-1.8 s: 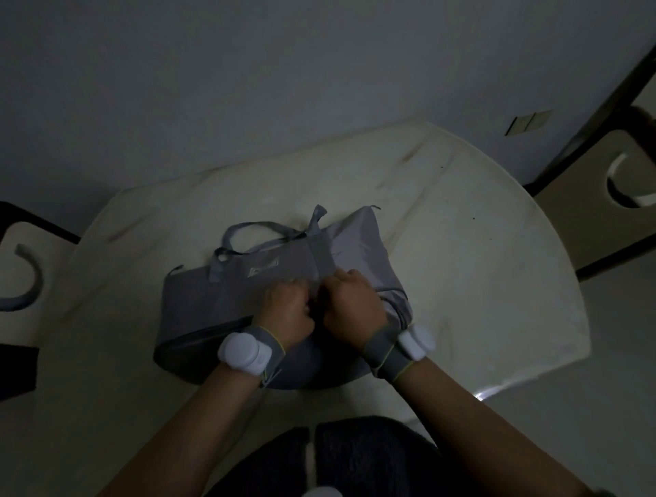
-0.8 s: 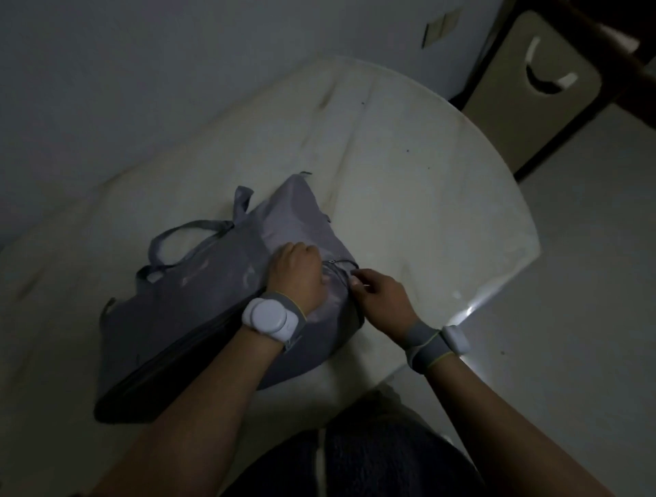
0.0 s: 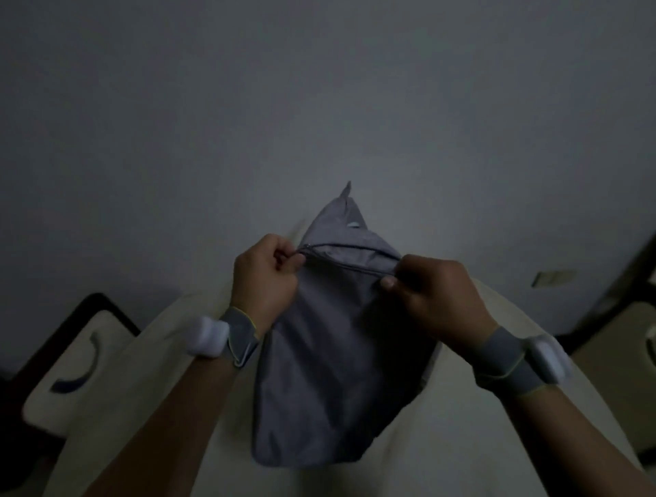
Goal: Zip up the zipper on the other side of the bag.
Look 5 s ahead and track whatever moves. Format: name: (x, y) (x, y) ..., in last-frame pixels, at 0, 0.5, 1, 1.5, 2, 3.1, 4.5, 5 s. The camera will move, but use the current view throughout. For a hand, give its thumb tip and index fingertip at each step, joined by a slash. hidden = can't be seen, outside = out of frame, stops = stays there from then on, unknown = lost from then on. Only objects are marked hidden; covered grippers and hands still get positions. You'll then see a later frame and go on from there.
gray duffel bag: (338, 338) (314, 378) (311, 385) (311, 383) (308, 384) (314, 371) (316, 373) (296, 375)
left hand: (297, 255)/(291, 255) (251, 354)/(245, 357) (269, 359)/(264, 359) (265, 359)/(263, 355) (266, 356)/(262, 355) (272, 343)/(276, 340) (278, 348)/(273, 347) (232, 341)/(226, 347)
right hand: (383, 278)/(406, 288) (366, 379)/(373, 359) (271, 375)/(280, 357) (282, 378)/(288, 363) (298, 335)/(316, 334) (267, 346)/(274, 340) (287, 325)/(295, 343) (345, 313)/(357, 323)

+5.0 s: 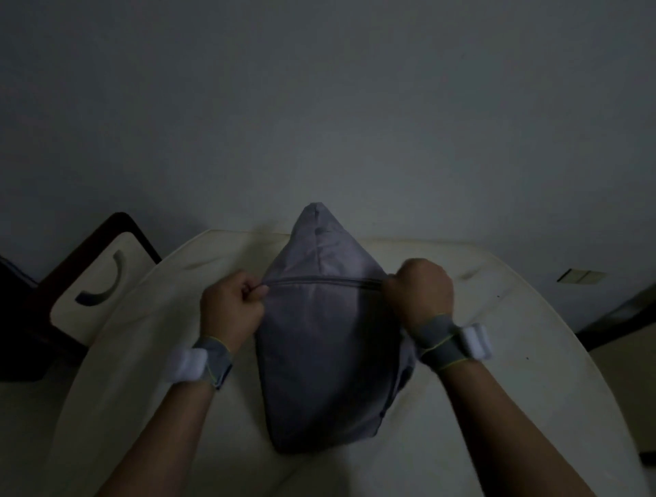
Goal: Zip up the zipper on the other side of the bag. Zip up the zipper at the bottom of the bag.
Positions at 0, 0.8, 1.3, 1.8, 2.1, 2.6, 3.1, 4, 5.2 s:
gray duffel bag: (328, 333) (313, 330) (327, 314) (397, 380) (407, 391) (398, 384) (401, 382) (399, 375) (398, 372)
left hand: (264, 289)/(256, 295) (310, 279)/(311, 283) (344, 233)/(348, 233) (307, 373)/(309, 369) (304, 392)/(308, 386) (297, 394)/(297, 391) (300, 394)/(301, 389) (303, 374)/(300, 373) (305, 375)/(307, 367)
right hand: (388, 277)/(398, 289) (365, 338)/(377, 335) (379, 368)/(380, 365) (444, 387)/(449, 385) (329, 416)/(326, 388) (436, 441)/(445, 439) (383, 436)/(388, 412) (394, 414)/(393, 395) (315, 357)/(325, 360)

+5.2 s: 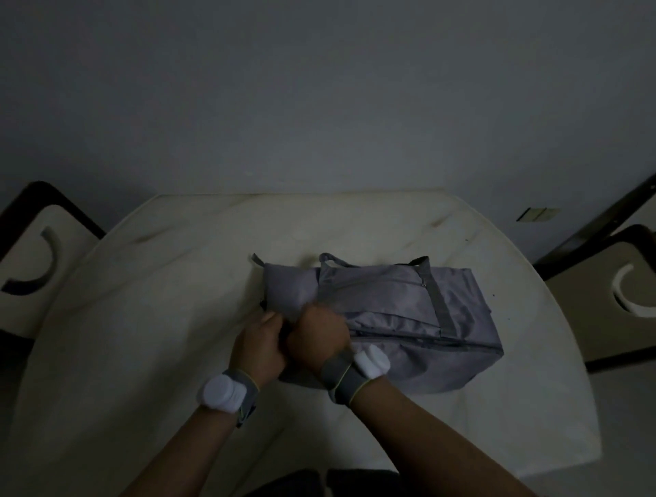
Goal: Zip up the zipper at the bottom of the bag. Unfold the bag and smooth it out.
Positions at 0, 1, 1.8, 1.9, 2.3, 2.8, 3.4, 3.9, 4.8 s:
gray duffel bag: (379, 326) (384, 326) (389, 325) (386, 328) (383, 329) (384, 342) (397, 431) (389, 429) (379, 425)
left hand: (284, 341)/(285, 333) (293, 340)/(289, 336) (330, 333)/(323, 327) (331, 342)/(325, 337) (321, 344)/(318, 341) (332, 385)/(324, 387) (321, 339)/(312, 326) outside/(353, 480) (358, 469)/(348, 468)
right hand: (292, 322)/(304, 323) (292, 318)/(303, 329) (363, 324)/(366, 333) (364, 328)/(365, 336) (451, 353)/(450, 345) (472, 373)/(479, 383) (488, 386)/(497, 344) (470, 389)/(471, 377) (482, 391)/(503, 369)

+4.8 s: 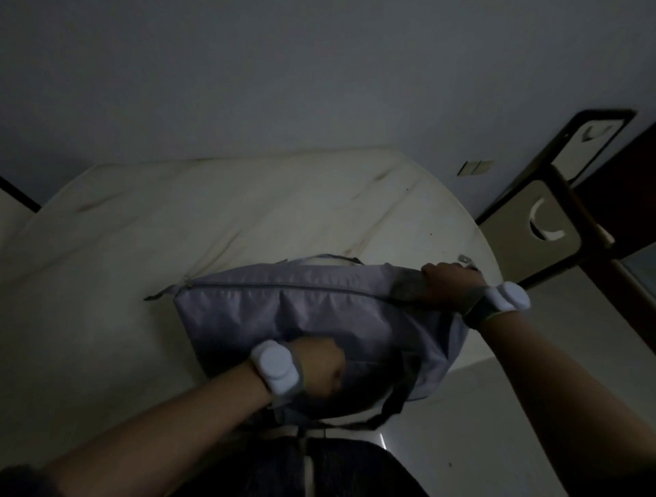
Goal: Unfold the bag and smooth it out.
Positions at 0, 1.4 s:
gray duffel bag: (323, 333) (248, 211)
left hand: (306, 367)/(297, 367) (78, 174)/(84, 176)
right hand: (406, 294)/(425, 278) (359, 140)/(358, 143)

